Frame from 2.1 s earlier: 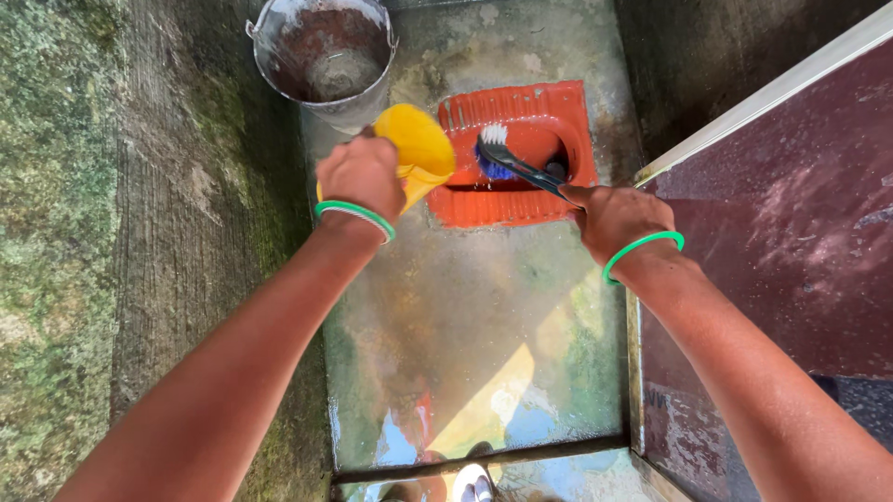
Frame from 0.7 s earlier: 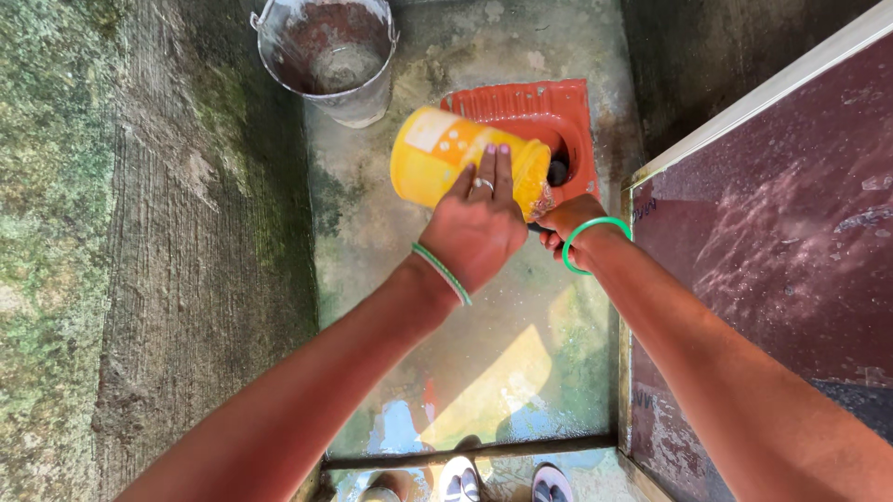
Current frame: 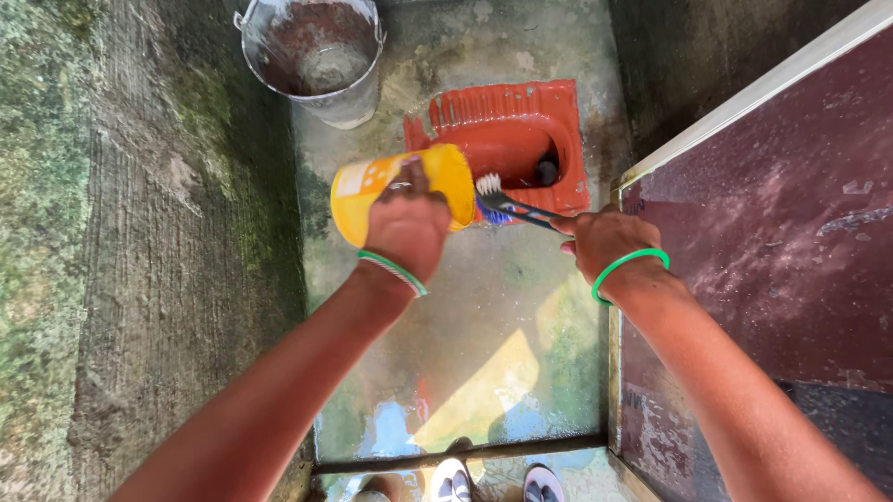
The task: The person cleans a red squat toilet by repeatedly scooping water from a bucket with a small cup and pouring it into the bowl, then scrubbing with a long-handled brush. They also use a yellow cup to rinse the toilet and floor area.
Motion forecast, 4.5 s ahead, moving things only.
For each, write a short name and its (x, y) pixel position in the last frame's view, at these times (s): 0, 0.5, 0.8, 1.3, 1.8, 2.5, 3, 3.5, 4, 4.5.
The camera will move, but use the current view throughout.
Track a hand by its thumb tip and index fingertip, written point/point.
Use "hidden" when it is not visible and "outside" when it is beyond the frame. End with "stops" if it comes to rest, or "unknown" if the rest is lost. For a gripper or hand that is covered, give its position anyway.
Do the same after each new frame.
yellow plastic mug: (399, 188) (384, 197) (421, 190) (382, 160) (406, 182) (384, 214) (396, 152) (366, 232) (366, 295) outside
blue long-handled toilet brush: (530, 213) (518, 191) (526, 212) (502, 188) (522, 225) (531, 226) (515, 213) (501, 193) (477, 245) (419, 375)
left hand: (431, 214)/(427, 198) (385, 187)/(359, 170) (431, 222)/(427, 209) (407, 183)/(410, 173) (459, 217)/(452, 191) (386, 215)/(362, 197) (470, 220)/(453, 173) (374, 224)/(351, 208) (374, 310)/(343, 303) outside
right hand: (568, 242)/(554, 217) (558, 226)/(549, 199) (544, 220)/(547, 226) (527, 198)/(523, 201) (549, 238)/(544, 228) (558, 248)/(554, 238) (537, 232)/(534, 224) (525, 216)/(522, 206) (503, 270)/(506, 251) (461, 396)/(459, 381)

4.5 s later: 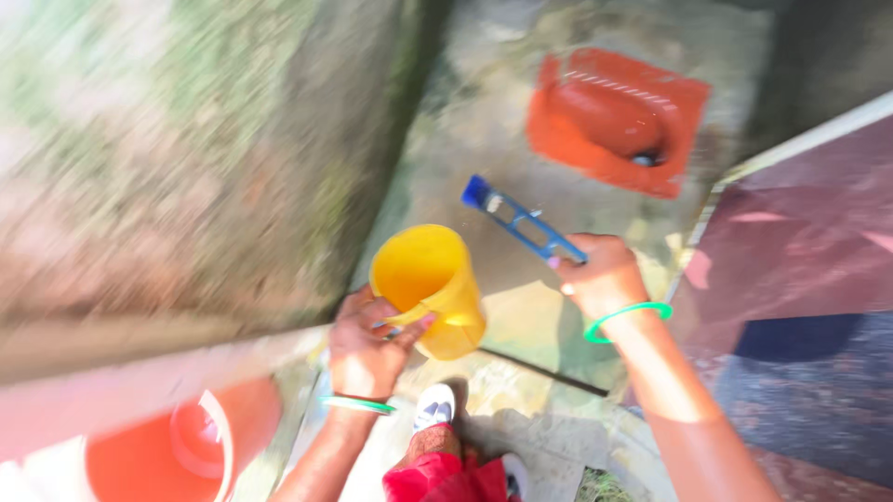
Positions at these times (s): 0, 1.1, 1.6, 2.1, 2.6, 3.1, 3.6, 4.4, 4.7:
yellow plastic mug: (428, 289) (186, 430) (195, 390) (202, 373) (109, 434) (211, 468) (379, 223) (469, 17) outside
blue long-handled toilet brush: (527, 229) (447, 287) (433, 302) (416, 321) (395, 345) (429, 372) (541, 262) (571, 90) (599, 55)
left hand: (428, 320)/(409, 303) (200, 444)/(183, 446) (230, 368)/(221, 356) (227, 365)/(225, 359) (123, 464)/(101, 473) outside (401, 283)/(398, 253) (473, 51)/(475, 38) outside
right hand: (556, 260)/(556, 252) (490, 286)/(478, 272) unknown

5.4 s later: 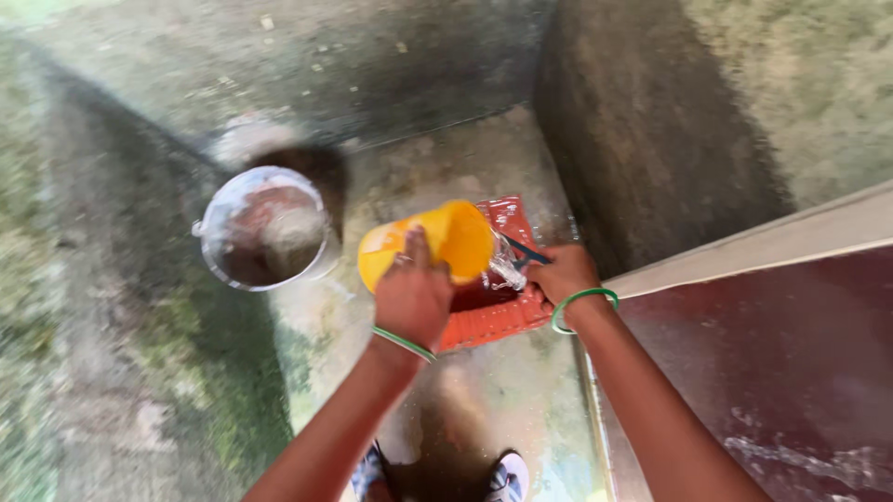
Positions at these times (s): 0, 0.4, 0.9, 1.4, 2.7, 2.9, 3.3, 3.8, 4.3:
yellow plastic mug: (427, 247) (434, 192) (432, 149) (436, 103) (435, 105) (434, 121) (414, 164) (384, 217) (378, 290)
blue long-handled toilet brush: (520, 254) (507, 161) (478, 93) (482, 68) (457, 17) (455, 35) stops
left hand: (441, 274)/(433, 257) (431, 211)/(416, 197) (430, 181)/(418, 173) (436, 137)/(427, 127) (435, 132)/(426, 128) (434, 149)/(425, 145) (411, 197)/(404, 190) (393, 245)/(390, 235) (379, 299)/(372, 290)
right hand: (528, 271)/(523, 272) (529, 214)/(528, 192) (536, 117)/(536, 123) (513, 83)/(516, 93) (499, 22)/(513, 20) (496, 60)/(498, 52) (463, 139)/(459, 141) (454, 217)/(452, 226) (408, 307)/(408, 285)

